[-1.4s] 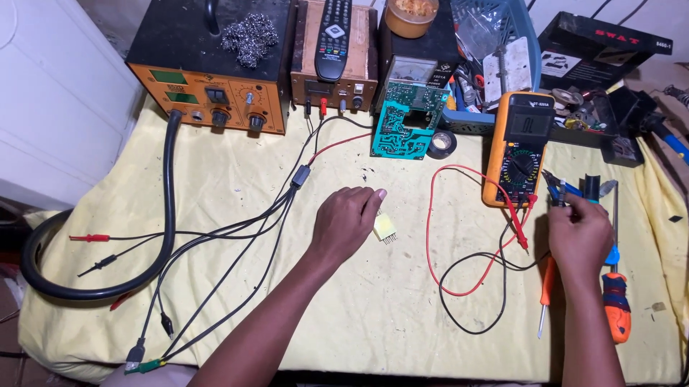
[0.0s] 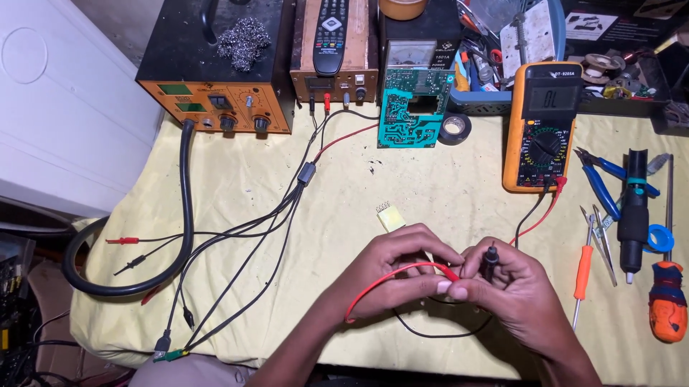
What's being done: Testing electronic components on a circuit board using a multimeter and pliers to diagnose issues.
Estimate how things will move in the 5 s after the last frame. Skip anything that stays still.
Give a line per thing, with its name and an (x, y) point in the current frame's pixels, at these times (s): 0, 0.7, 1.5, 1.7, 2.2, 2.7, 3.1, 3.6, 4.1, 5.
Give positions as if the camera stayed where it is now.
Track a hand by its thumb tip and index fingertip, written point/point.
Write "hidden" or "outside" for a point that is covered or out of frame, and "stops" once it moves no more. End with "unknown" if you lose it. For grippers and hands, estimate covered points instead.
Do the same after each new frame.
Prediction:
small yellow transformer: (391, 218) (391, 218) (391, 218) (392, 218) (391, 185) stops
red multimeter probe: (448, 274) (365, 239) (377, 229) (365, 226) (365, 199) (370, 211) (370, 212) (371, 213) (371, 213) (362, 208)
black multimeter probe: (490, 263) (486, 245) (452, 226) (438, 214) (442, 195) (433, 211) (432, 213) (432, 213) (432, 213) (424, 214)
left hand: (450, 287)/(462, 261) (373, 242)/(372, 228) (387, 226)/(395, 216) (377, 220)/(386, 218) (371, 199)/(384, 183) (380, 211)/(389, 200) (382, 211)/(390, 202) (382, 212)/(390, 202) (382, 212)/(391, 202) (373, 207)/(381, 201)
right hand: (450, 290)/(468, 280) (487, 256)/(475, 230) (446, 227)/(431, 217) (417, 236)/(414, 225) (431, 205)/(419, 185) (438, 212)/(428, 202) (435, 213)/(423, 205) (433, 213)/(421, 206) (434, 213)/(422, 206) (424, 216)/(413, 207)

